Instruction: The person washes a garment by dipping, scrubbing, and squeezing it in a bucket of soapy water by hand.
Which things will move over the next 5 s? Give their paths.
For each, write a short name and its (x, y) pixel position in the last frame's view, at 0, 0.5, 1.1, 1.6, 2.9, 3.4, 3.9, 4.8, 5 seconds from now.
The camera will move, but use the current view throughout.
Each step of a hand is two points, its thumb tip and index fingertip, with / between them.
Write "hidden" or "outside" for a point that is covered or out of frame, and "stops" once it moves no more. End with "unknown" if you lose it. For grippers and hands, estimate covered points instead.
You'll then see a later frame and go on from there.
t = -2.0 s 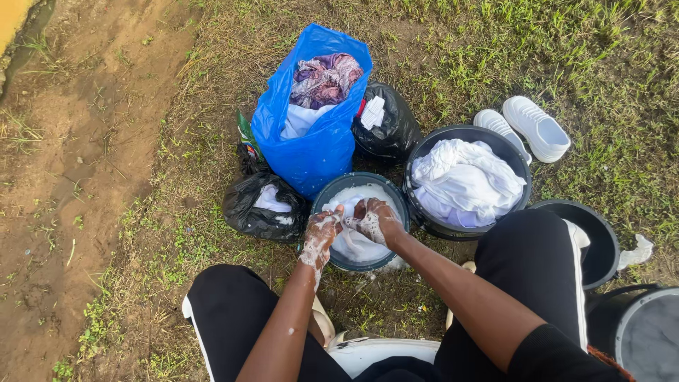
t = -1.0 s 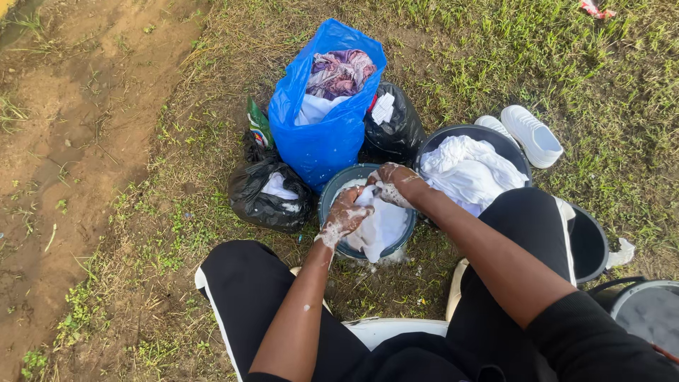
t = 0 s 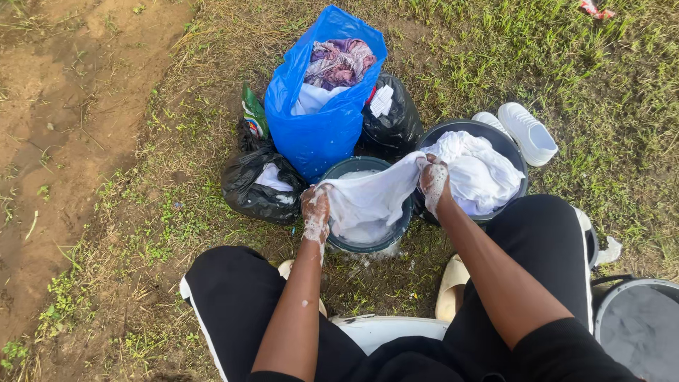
wet white garment: (371, 194) (366, 223) (362, 236) (363, 214) (364, 192) (358, 215) (358, 209) (364, 183) (366, 188)
left hand: (327, 192)/(327, 192) (355, 230)/(352, 221) (353, 233)/(352, 234) (346, 195)/(342, 198) (324, 157)/(321, 164) (354, 180)/(355, 184) (348, 170)/(351, 171) (326, 152)/(337, 156) (341, 152)/(351, 155)
right hand: (416, 160)/(419, 157) (374, 220)/(381, 220) (367, 215)/(371, 217) (390, 180)/(376, 186) (394, 171)/(381, 166) (375, 189)/(362, 193) (351, 185)/(344, 171) (386, 170)/(381, 165) (376, 156)/(369, 160)

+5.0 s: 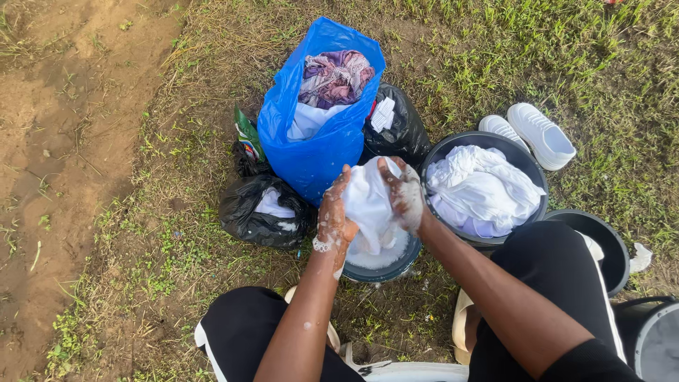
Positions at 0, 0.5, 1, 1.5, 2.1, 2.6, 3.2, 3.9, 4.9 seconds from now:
wet white garment: (370, 204) (359, 219) (371, 217) (398, 184) (386, 211) (376, 200) (374, 211) (399, 198) (373, 225)
left hand: (340, 168)/(352, 167) (346, 181)/(363, 189) (350, 177)/(360, 183) (360, 184)/(371, 189) (370, 177)/(375, 189) (346, 160)/(352, 183) (370, 185)/(369, 201) (359, 204)/(359, 189) (349, 185)/(363, 192)
right hand: (378, 169)/(372, 173) (370, 210)/(355, 206) (365, 176)/(359, 177) (405, 156)/(387, 160) (391, 188)/(380, 172) (395, 190)/(379, 160) (360, 205)/(357, 198) (417, 139)/(414, 157) (357, 203)/(345, 198)

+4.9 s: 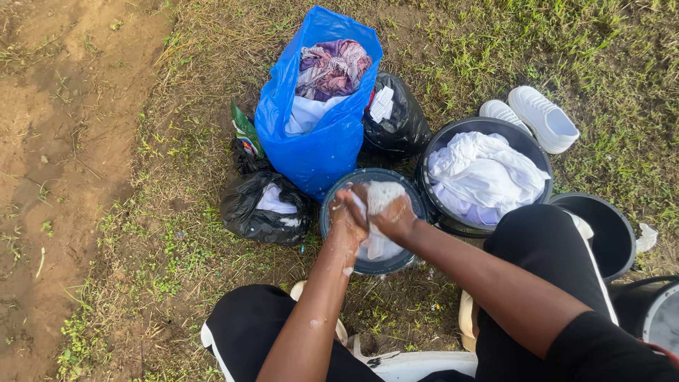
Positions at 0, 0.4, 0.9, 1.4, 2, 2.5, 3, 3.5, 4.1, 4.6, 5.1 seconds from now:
wet white garment: (373, 223) (380, 219) (378, 220) (382, 200) (375, 221) (366, 202) (375, 190) (360, 205) (371, 211) (352, 193) (356, 218)
left hand: (349, 183)/(363, 190) (358, 183)/(369, 192) (376, 199)/(365, 206) (343, 169)/(355, 165) (352, 177)/(359, 180) (364, 173)/(370, 178) (331, 164)/(338, 174) (338, 178)/(352, 176) (345, 191)/(342, 186) (316, 169)/(340, 162) (350, 197)/(359, 194)
right hand: (357, 201)/(345, 197) (369, 165)/(363, 160) (398, 216)/(393, 196) (398, 186)/(389, 173) (362, 195)/(358, 186) (381, 203)/(379, 165) (383, 152)/(361, 159) (358, 193)/(355, 186) (400, 197)/(396, 185) (381, 205)/(372, 199) (350, 220)/(343, 208)

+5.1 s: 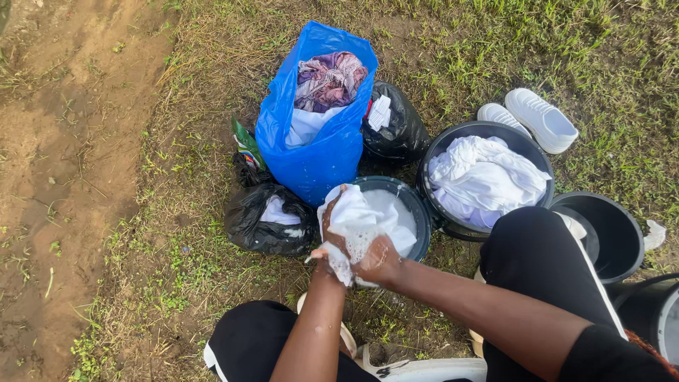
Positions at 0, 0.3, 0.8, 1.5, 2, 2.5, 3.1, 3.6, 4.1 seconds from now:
wet white garment: (355, 225) (373, 213) (359, 206) (372, 219) (377, 221) (357, 223) (355, 236) (375, 224) (391, 231)
left hand: (349, 204)/(358, 200) (361, 203)/(368, 199) (344, 211)/(343, 200) (332, 187)/(355, 174) (352, 187)/(368, 189) (334, 202)/(347, 189) (349, 204)/(355, 197) (357, 198)/(362, 195) (387, 250)/(372, 232)
right hand: (349, 227)/(341, 216) (353, 225)/(356, 216) (402, 206)/(387, 175) (338, 233)/(327, 221) (368, 155)/(378, 169) (386, 228)/(387, 211) (344, 228)/(342, 217) (349, 205)/(352, 199) (382, 200)/(375, 192)

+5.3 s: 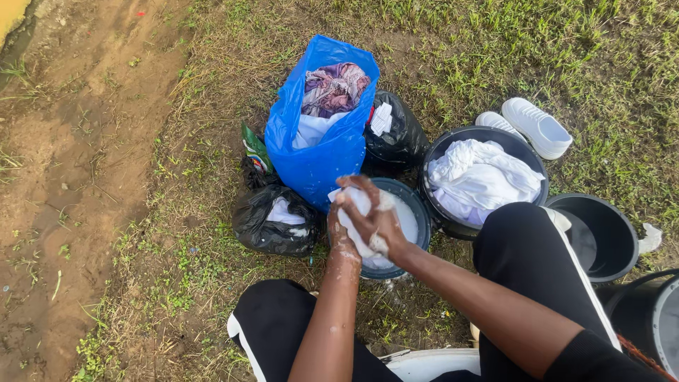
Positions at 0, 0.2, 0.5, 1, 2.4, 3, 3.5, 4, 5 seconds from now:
wet white garment: (361, 221) (362, 226) (358, 224) (382, 225) (375, 227) (364, 220) (377, 225) (377, 220) (348, 217)
left hand: (345, 189)/(350, 186) (362, 196)/(363, 194) (358, 198)/(358, 197) (370, 221)/(361, 210) (367, 200)/(367, 197) (350, 190)/(349, 184) (349, 185)/(354, 190) (350, 193)/(365, 198) (318, 188)/(324, 177)
right hand: (352, 192)/(355, 184) (351, 202)/(348, 192) (364, 204)/(361, 205) (387, 162)/(387, 169) (354, 200)/(349, 189) (358, 205)/(371, 193) (370, 189)/(378, 188) (371, 205)/(373, 196) (393, 239)/(392, 222)

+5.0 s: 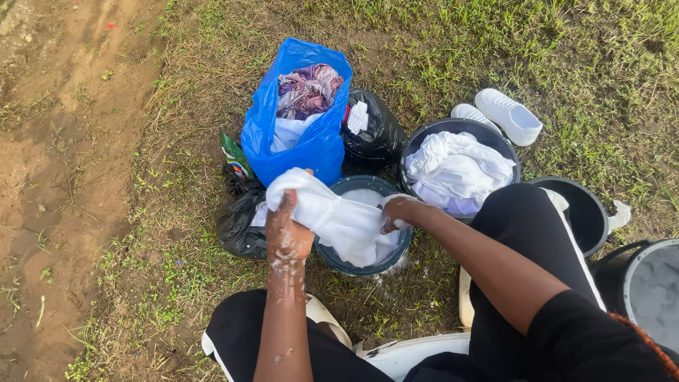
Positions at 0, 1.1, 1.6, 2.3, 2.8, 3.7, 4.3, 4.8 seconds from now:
wet white garment: (334, 215) (356, 195) (362, 226) (367, 218) (348, 203) (338, 221) (345, 224) (346, 209)
left hand: (299, 188)/(306, 177) (310, 173)/(327, 170) (336, 190)/(354, 193) (337, 191)/(348, 193) (340, 193)/(341, 190) (329, 197)/(348, 190) (335, 195)/(358, 201) (317, 182)/(317, 177)
right hand: (382, 234)/(380, 218) (365, 167)/(346, 169) (337, 206)/(332, 179) (349, 161)/(359, 166) (360, 230)/(362, 202) (334, 217)/(338, 193) (342, 224)/(341, 209) (382, 224)/(382, 197)

